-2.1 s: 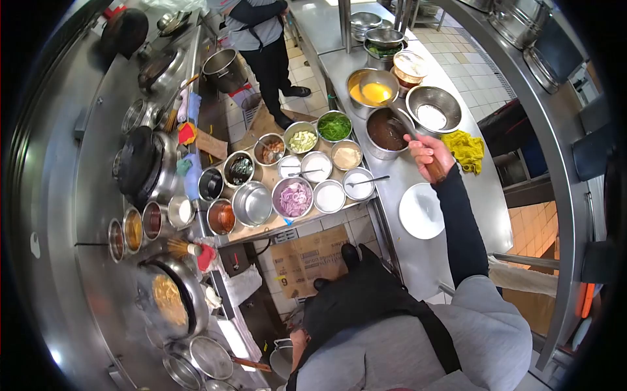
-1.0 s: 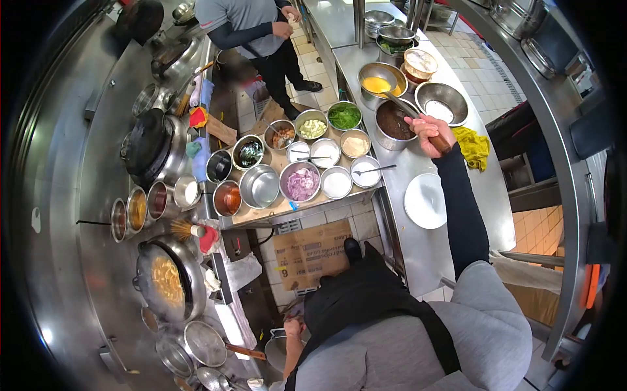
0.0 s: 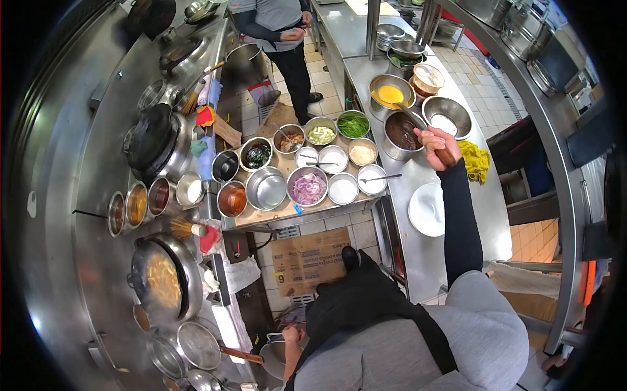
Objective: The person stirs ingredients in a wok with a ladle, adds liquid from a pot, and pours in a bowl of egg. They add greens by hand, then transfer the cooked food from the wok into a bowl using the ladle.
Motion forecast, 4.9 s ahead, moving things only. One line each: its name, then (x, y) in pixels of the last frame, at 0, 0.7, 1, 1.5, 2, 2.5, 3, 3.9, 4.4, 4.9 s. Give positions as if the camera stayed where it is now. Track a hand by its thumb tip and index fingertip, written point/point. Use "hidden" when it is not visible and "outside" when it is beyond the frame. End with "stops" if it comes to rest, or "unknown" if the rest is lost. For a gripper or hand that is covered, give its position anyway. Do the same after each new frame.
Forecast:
long metal ladle with wooden grip: (410, 115) (394, 178) (212, 248) (155, 303) (137, 278) (137, 261) (150, 294) (147, 282) (136, 270) (141, 270)
left hand: (297, 324)/(298, 324) (290, 324)/(290, 323) (295, 326)/(294, 326) (314, 347)/(316, 348) (380, 388)/(398, 390) (314, 318)/(321, 324) (288, 338)/(293, 342) (296, 330)/(300, 331) (300, 327)/(304, 328) (304, 329)/(307, 329)
right hand: (431, 127)/(419, 127) (436, 205)/(414, 206) (291, 282)/(270, 284) (168, 284)/(170, 294) (144, 268)/(147, 269) (145, 252)/(147, 253) (155, 282)/(158, 284) (153, 270)/(156, 273) (147, 268)/(148, 264) (159, 274)/(159, 273)

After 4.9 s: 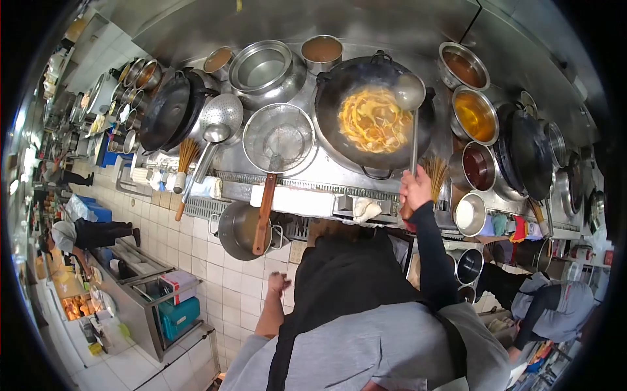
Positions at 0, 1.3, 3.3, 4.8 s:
long metal ladle with wooden grip: (415, 135) (492, 149) (318, 155) (299, 185)
left hand: (282, 274)/(279, 270) (299, 263)/(292, 258) (283, 252)/(281, 251) (324, 283)/(324, 284)
right hand: (405, 172)/(405, 166) (485, 178)/(484, 179) (328, 231)/(336, 207) (432, 365)/(434, 365)

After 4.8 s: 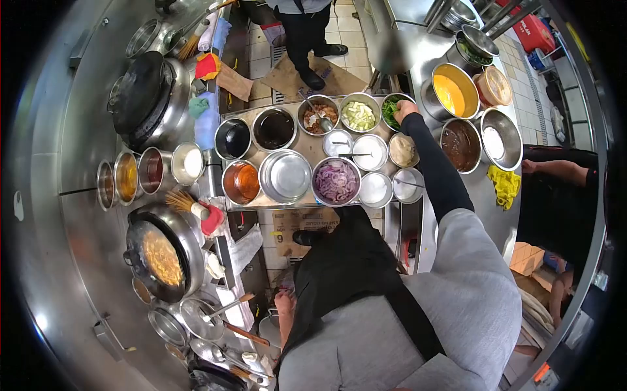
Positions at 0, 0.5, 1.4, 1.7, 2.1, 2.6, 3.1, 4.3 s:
handful of chopped greens: hidden (397, 113) (414, 101) (421, 96) (225, 150) (133, 244) (162, 260) (162, 260)
left hand: (287, 290)/(289, 290) (290, 287)/(289, 286) (288, 298)/(292, 298) (286, 301)/(287, 298) (301, 300)/(302, 298) (305, 317)/(306, 314) (311, 303)/(312, 302) (328, 318)/(333, 316)
right hand: (396, 114)/(398, 108) (398, 113)/(400, 103) (405, 106)/(407, 104) (407, 101)/(409, 100) (191, 202)/(190, 194) (129, 269)/(126, 267) (124, 267)/(123, 266) (173, 292)/(177, 288)

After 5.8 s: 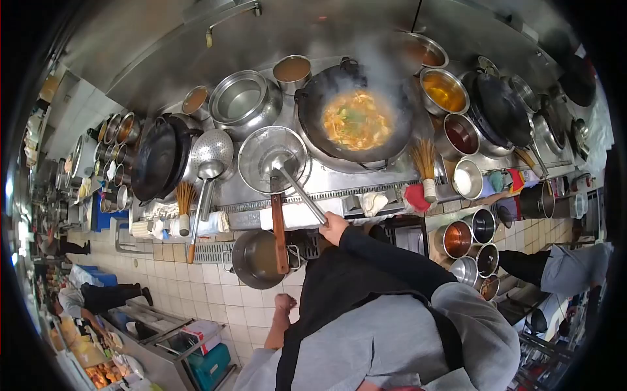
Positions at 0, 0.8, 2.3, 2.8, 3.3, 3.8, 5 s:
long metal ladle with wooden grip: (298, 188) (372, 146) (406, 140) (458, 112) (478, 115) (429, 112) (384, 130)
folded white cloth: (373, 203) (373, 203) (373, 203) (373, 203) (378, 201) (360, 220) (287, 287)
left hand: (290, 296)/(290, 298) (263, 251)/(280, 248) (282, 242)/(284, 238) (300, 212)/(295, 207) (387, 210)/(369, 189) (366, 214)/(368, 218) (295, 289)/(287, 288)
right hand: (320, 229)/(323, 224) (385, 210)/(383, 202) (407, 201)/(407, 196) (458, 143)/(461, 145) (480, 143)/(479, 142) (450, 163)/(445, 159) (390, 187)/(387, 185)

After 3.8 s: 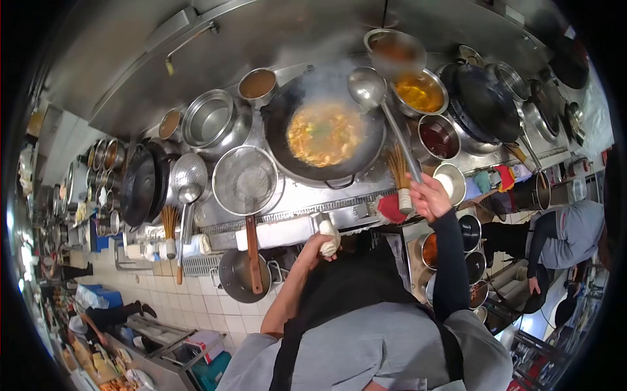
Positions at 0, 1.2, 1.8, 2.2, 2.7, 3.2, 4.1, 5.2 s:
long metal ladle with wooden grip: (392, 123) (332, 157) (357, 169) (360, 170) (358, 168) (362, 160) (371, 192) (382, 187)
folded white cloth: (329, 239) (272, 300) (267, 291) (271, 294) (271, 295) (284, 298) (303, 247) (294, 244)
left hand: (331, 237)/(335, 239) (279, 302)/(272, 301) (276, 293)/(272, 289) (279, 297)/(276, 296) (278, 296)/(275, 295) (292, 300)/(281, 295) (312, 249)/(307, 242) (302, 242)/(302, 241)
right hand: (414, 184)/(409, 177) (344, 217)/(341, 213) (358, 238)/(359, 227) (361, 237)/(363, 227) (361, 235)/(363, 226) (376, 229)/(376, 220) (412, 239)/(410, 216) (419, 233)/(415, 207)

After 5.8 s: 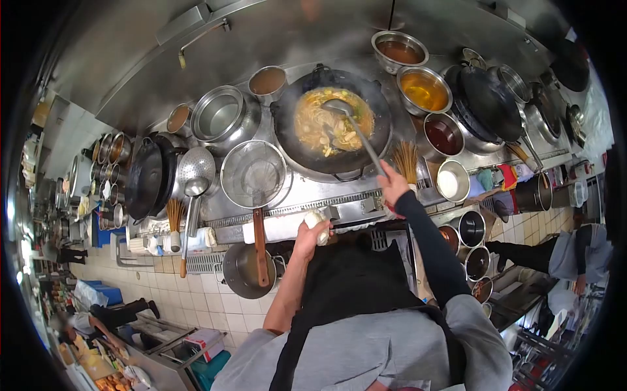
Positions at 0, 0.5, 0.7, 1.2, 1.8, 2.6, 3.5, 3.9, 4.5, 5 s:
long metal ladle with wooden grip: (361, 136) (381, 145) (364, 135) (363, 139) (340, 142) (376, 137) (339, 126) (369, 126) (374, 174) (368, 183)
folded white cloth: (316, 224) (307, 236) (307, 237) (310, 238) (311, 240) (314, 236) (342, 182) (320, 179) (328, 184) (316, 194)
left hand: (327, 222)/(326, 220) (316, 232)/(317, 230) (316, 232)/(317, 231) (318, 233)/(319, 231) (320, 234)/(321, 234) (322, 228)/(325, 228) (340, 167)/(346, 176) (329, 174)/(330, 176) (333, 172)/(333, 175) (332, 170)/(333, 176)
right hand: (382, 178)/(385, 158) (414, 186)/(409, 163) (388, 169)/(387, 149) (378, 174)/(382, 161) (376, 172)/(368, 152) (388, 161)/(390, 149) (369, 155)/(367, 142) (399, 188)/(394, 176) (379, 234)/(387, 220) (343, 236)/(343, 224)

